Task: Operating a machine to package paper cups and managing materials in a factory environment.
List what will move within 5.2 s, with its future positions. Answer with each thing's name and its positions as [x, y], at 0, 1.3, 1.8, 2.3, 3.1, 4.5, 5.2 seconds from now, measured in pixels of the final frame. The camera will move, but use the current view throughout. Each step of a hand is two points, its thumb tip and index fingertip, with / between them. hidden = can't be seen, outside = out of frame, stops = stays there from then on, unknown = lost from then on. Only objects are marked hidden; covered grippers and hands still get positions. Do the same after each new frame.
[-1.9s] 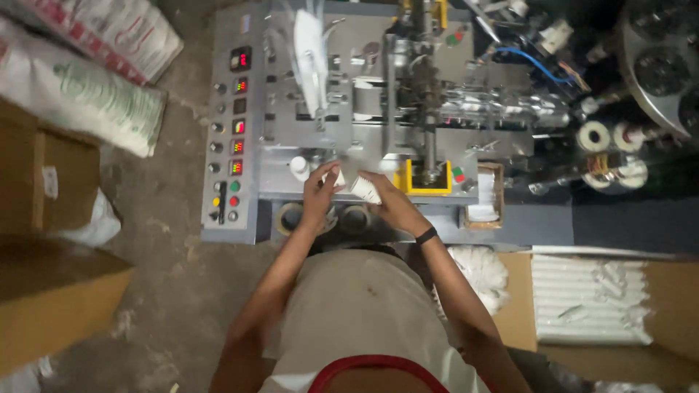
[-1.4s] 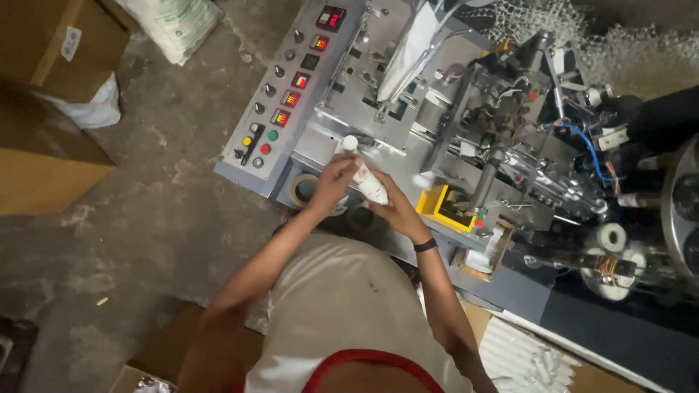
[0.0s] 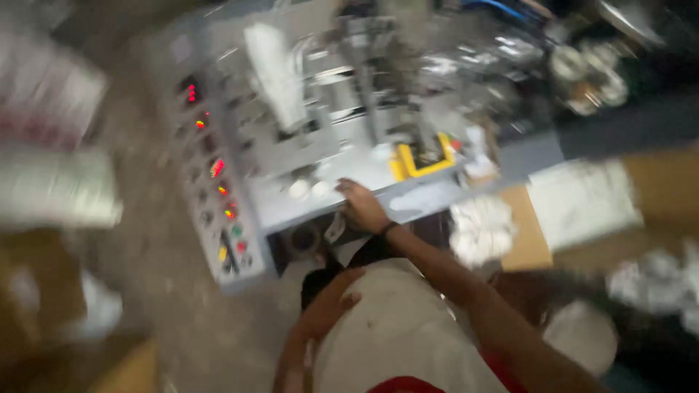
stack of white paper cups: [298, 189] [298, 189] [298, 189] [298, 189] [298, 189] [367, 140] [387, 129]
stack of printed paper cups: [322, 190] [322, 190] [322, 190] [322, 190] [322, 190] [451, 194] [447, 188]
left hand: [361, 296]/[364, 274] [391, 293]/[387, 284] [383, 299]/[375, 287] [351, 334]/[355, 330] [331, 369]/[336, 365] [372, 145]/[357, 131] [370, 249]/[356, 241]
right hand: [341, 209]/[337, 189] [422, 248]/[421, 247] [411, 263]/[402, 248] [387, 279]/[391, 275] [335, 241]/[332, 228] [433, 199]/[441, 188] [429, 199]/[441, 184]

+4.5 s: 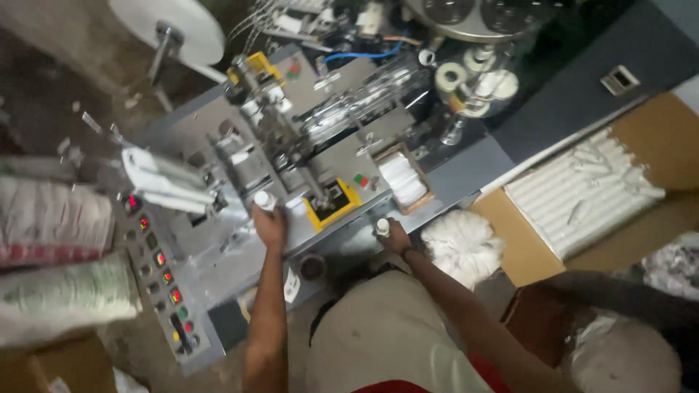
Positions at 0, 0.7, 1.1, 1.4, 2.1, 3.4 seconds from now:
left hand: [278, 205]/[261, 196] [309, 303]/[296, 298] outside outside outside outside
right hand: [375, 235]/[381, 222] [378, 235]/[384, 218] [359, 276]/[361, 268] [249, 358]/[249, 358] outside outside

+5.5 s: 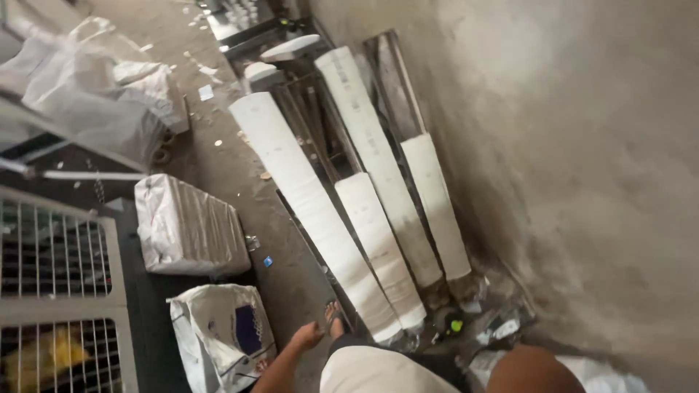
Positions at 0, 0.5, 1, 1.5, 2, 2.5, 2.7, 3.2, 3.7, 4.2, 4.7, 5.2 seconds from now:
bundle of paper cup blanks: [418, 145] [418, 145] [418, 145] [418, 145] [418, 145] [418, 145] [412, 144] [410, 146] [408, 128] [356, 229] outside outside
left hand: [327, 329]/[320, 324] [350, 328]/[342, 329] [348, 317]/[345, 319] [339, 310]/[333, 305] [327, 208]/[307, 177] [306, 190]/[304, 176] [305, 189]/[302, 175] [305, 188]/[302, 176] [308, 189]/[303, 176] [333, 214]/[340, 200] outside/[295, 363] outside

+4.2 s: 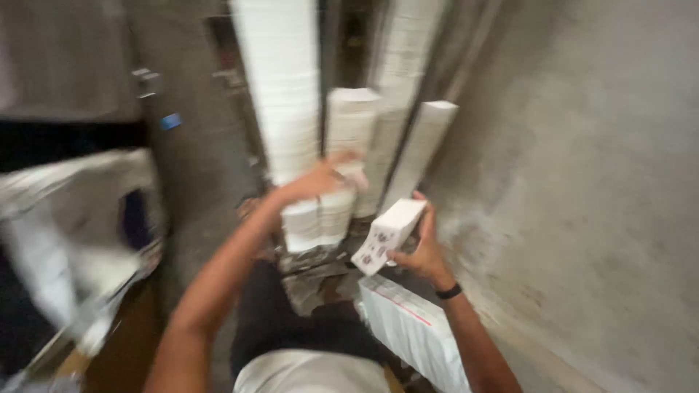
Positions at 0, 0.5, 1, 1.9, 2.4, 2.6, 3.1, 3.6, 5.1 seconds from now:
bundle of paper cup blanks: [390, 234] outside outside outside outside outside outside outside outside
left hand: [358, 189]/[364, 157] outside outside outside outside outside outside outside outside
right hand: [388, 253]/[418, 196] outside/[283, 387] outside outside outside outside outside outside outside

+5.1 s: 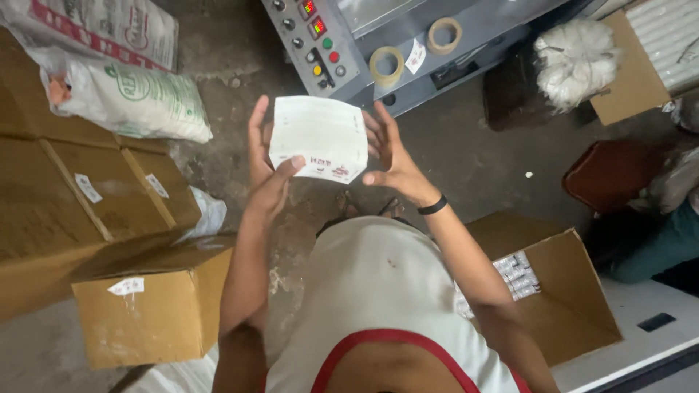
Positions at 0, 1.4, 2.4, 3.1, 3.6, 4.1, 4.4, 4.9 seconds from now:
bundle of paper cup blanks: [319, 139] [342, 113] [319, 169] [350, 132] [345, 182] [383, 131] [415, 105] [385, 166]
left hand: [303, 160]/[262, 100] [317, 161]/[333, 132] [279, 166]/[319, 147] [285, 208]/[328, 182] [344, 212]/[313, 145] [386, 172]/[358, 116] [419, 141]/[382, 98] [385, 194]/[355, 169]
right hand: [365, 182]/[379, 101] [345, 135]/[358, 65] [324, 188]/[331, 137] [356, 148]/[374, 98] [361, 208]/[357, 152] [396, 163]/[389, 76] [428, 136]/[432, 75] [412, 165]/[403, 159]

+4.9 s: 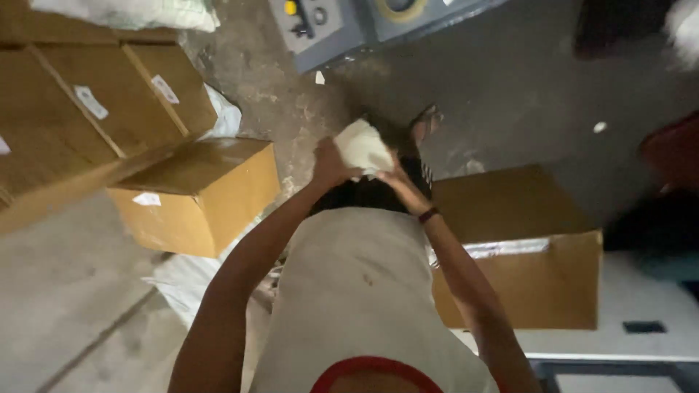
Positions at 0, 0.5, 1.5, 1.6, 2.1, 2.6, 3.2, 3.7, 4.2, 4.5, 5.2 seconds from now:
bundle of paper cup blanks: [364, 148] [331, 155] [346, 146] [346, 147] [298, 108] outside outside outside outside outside outside
left hand: [363, 174]/[336, 136] [335, 176]/[298, 157] [353, 182]/[339, 153] [350, 177]/[320, 142] [310, 137]/[299, 113] [335, 34]/outside outside outside outside outside outside
right hand: [380, 172]/[385, 146] [363, 187]/[360, 161] [380, 132]/[355, 130] [376, 144]/[357, 131] [364, 148]/[354, 113] outside outside outside outside outside outside

